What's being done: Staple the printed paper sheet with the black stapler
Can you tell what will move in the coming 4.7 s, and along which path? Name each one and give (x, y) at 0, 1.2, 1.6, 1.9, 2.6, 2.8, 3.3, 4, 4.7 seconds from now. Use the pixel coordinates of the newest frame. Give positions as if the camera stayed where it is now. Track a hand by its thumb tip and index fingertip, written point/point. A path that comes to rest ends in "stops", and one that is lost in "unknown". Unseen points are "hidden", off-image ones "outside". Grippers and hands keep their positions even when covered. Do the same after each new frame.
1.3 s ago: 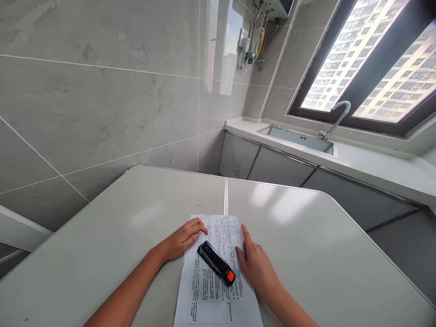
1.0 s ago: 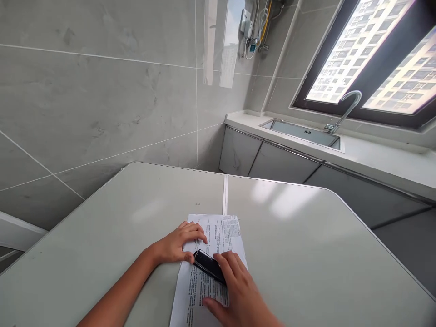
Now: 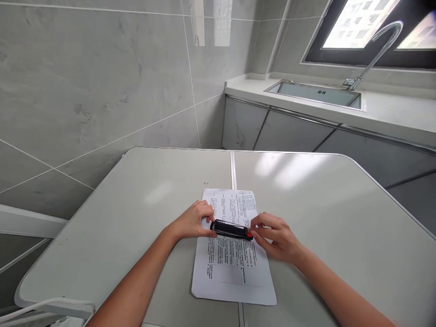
black stapler with orange button: (232, 231) (237, 220) (239, 217) (238, 224) (235, 231) (236, 234) (235, 231) stops
left hand: (218, 238)/(211, 225) (208, 198)/(221, 201) (215, 206)/(222, 203) (204, 196)/(207, 191) (216, 212)/(226, 206) (219, 230)/(227, 225) (236, 260)/(246, 266) (196, 195)/(199, 194) (208, 199)/(211, 187)
right hand: (255, 232)/(252, 241) (242, 233)/(230, 230) (244, 226)/(230, 225) (240, 232)/(233, 221) (236, 234)/(232, 226) (239, 240)/(229, 240) (242, 263)/(233, 275) (276, 198)/(273, 197) (268, 197)/(263, 199)

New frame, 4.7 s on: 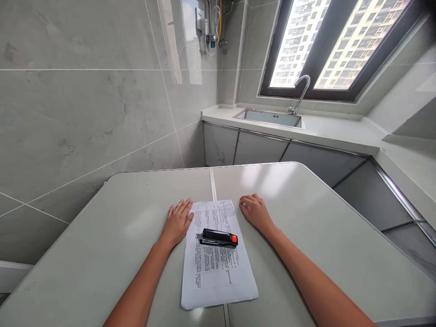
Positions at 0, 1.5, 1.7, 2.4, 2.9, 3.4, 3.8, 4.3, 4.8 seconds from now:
black stapler with orange button: (219, 238) (219, 238) (218, 238) (223, 230) (224, 234) (225, 235) (226, 233) stops
left hand: (193, 214)/(195, 203) (181, 211)/(188, 209) (182, 212)/(189, 212) (199, 220)/(201, 217) (209, 231)/(211, 230) (210, 235)/(212, 235) (205, 235)/(210, 236) (204, 232)/(208, 231) (203, 234)/(202, 232)
right hand: (243, 204)/(240, 207) (235, 215)/(230, 214) (223, 234)/(219, 229) (224, 235)/(221, 226) (224, 237)/(220, 228) (225, 240)/(219, 231) (227, 238)/(221, 229) stops

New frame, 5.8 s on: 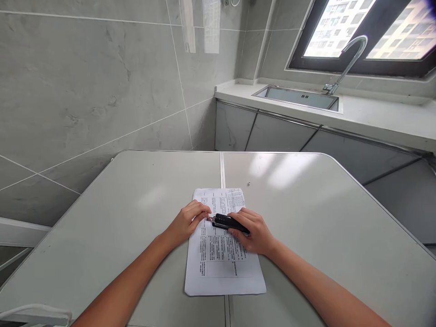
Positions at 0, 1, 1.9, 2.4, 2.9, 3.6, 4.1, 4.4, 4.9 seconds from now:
black stapler with orange button: (231, 223) (231, 223) (231, 225) (234, 223) (265, 210) (248, 209) stops
left hand: (207, 213)/(211, 217) (213, 220)/(214, 218) (206, 221)/(211, 225) (212, 224)/(217, 219) (217, 236)/(223, 215) (219, 242)/(227, 222) unknown
right hand: (231, 229)/(227, 219) (231, 229)/(227, 218) (233, 232)/(228, 221) (235, 227)/(231, 216) (263, 213)/(257, 206) (251, 212)/(238, 204) stops

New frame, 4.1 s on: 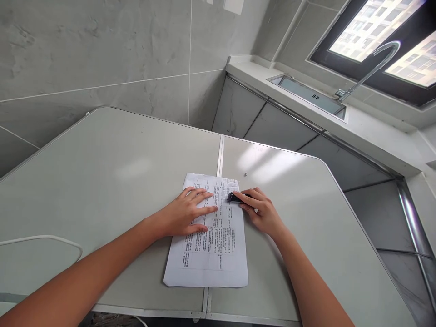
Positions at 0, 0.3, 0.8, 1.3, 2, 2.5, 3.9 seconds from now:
black stapler with orange button: (240, 198) (239, 198) (238, 198) (238, 199) (245, 199) (252, 191) (167, 222)
printed paper sheet: (208, 230) (208, 230) (208, 230) (208, 230) (208, 230) (204, 231) (251, 239)
right hand: (245, 203)/(234, 192) (245, 202)/(233, 193) (246, 203)/(233, 194) (246, 203)/(233, 193) (248, 204)/(235, 192) (249, 196)/(250, 179) (253, 192)/(250, 198)

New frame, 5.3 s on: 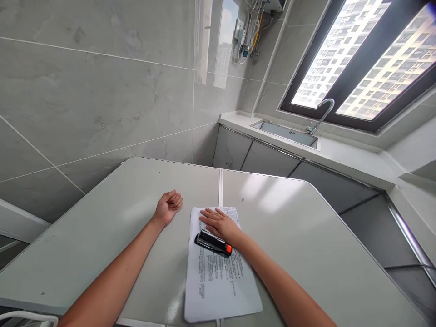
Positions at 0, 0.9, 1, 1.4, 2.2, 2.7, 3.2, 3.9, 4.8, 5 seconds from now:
black stapler with orange button: (214, 243) (214, 243) (214, 243) (214, 243) (214, 243) (214, 243) (214, 243) (214, 243) (218, 227) (218, 228)
printed paper sheet: (219, 263) (194, 256) (195, 256) (192, 252) (187, 245) (186, 243) (189, 245) (218, 252) (223, 249) (223, 249)
small strip of staples: (243, 199) (243, 200) (241, 199) (202, 191) stops
left hand: (177, 191)/(167, 203) (191, 214)/(194, 208) (189, 215)/(192, 209) (187, 212)/(191, 209) (181, 204)/(185, 202) (180, 198)/(184, 199) (181, 198)/(186, 194) (193, 218)/(204, 221) (199, 217)/(210, 219) (200, 224)/(207, 220)
right hand: (207, 228)/(198, 220) (242, 200)/(238, 200) (239, 200)/(234, 198) (204, 194)/(199, 194) (209, 224)/(207, 220) (212, 223)/(210, 217) (214, 226)/(209, 230) (241, 233)/(237, 238) (220, 232)/(214, 222) (218, 237)/(217, 217)

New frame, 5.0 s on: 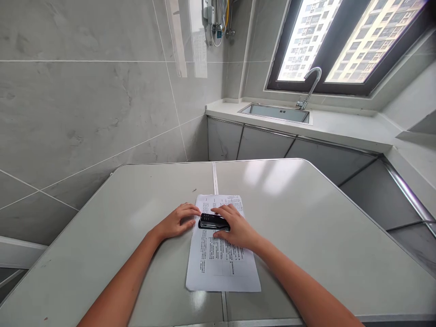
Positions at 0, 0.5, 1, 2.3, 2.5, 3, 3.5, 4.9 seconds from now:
left hand: (196, 222)/(203, 217) (203, 228)/(199, 223) (202, 230)/(197, 223) (192, 206)/(193, 199) (193, 204)/(192, 199) (203, 225)/(203, 211) (209, 237)/(212, 223) (189, 197)/(197, 197)
right hand: (215, 231)/(211, 212) (235, 221)/(246, 229) (215, 231)/(212, 215) (222, 221)/(213, 214) (218, 233)/(212, 225) (209, 231)/(200, 229) (211, 232)/(202, 233) (248, 195)/(244, 189)

